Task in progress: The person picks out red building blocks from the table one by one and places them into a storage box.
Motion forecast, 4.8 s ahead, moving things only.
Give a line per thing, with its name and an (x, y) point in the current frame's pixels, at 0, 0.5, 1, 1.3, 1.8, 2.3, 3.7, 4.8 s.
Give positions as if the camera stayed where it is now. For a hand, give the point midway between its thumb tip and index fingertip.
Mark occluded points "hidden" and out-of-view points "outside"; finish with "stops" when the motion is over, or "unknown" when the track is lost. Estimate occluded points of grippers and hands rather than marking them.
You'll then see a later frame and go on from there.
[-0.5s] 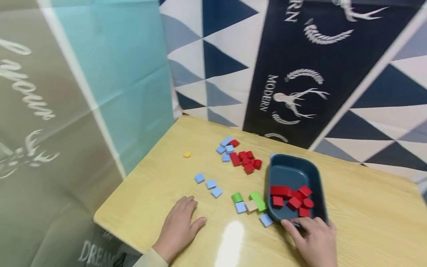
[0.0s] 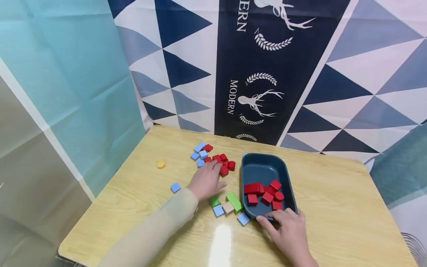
red cube block: (224, 171) (232, 181) (254, 175) stops
left hand: (229, 177) (238, 181) (265, 173) (278, 182) unknown

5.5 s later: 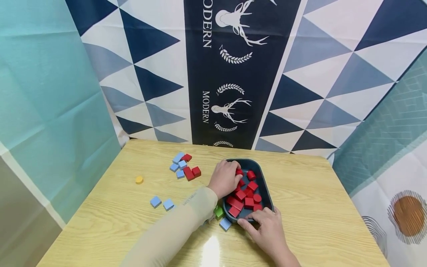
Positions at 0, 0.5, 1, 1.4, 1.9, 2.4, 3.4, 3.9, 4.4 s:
small red block: (239, 172) (243, 183) (243, 183) (243, 183) (243, 183) hidden hidden hidden hidden
long red rectangular block: (189, 174) (189, 174) (189, 174) (191, 176) (193, 179) (241, 185) (238, 188) stops
red wedge block: (187, 158) (187, 158) (187, 158) (187, 158) (187, 158) (187, 158) (200, 157) (199, 159) hidden
left hand: (248, 172) (208, 171) unknown

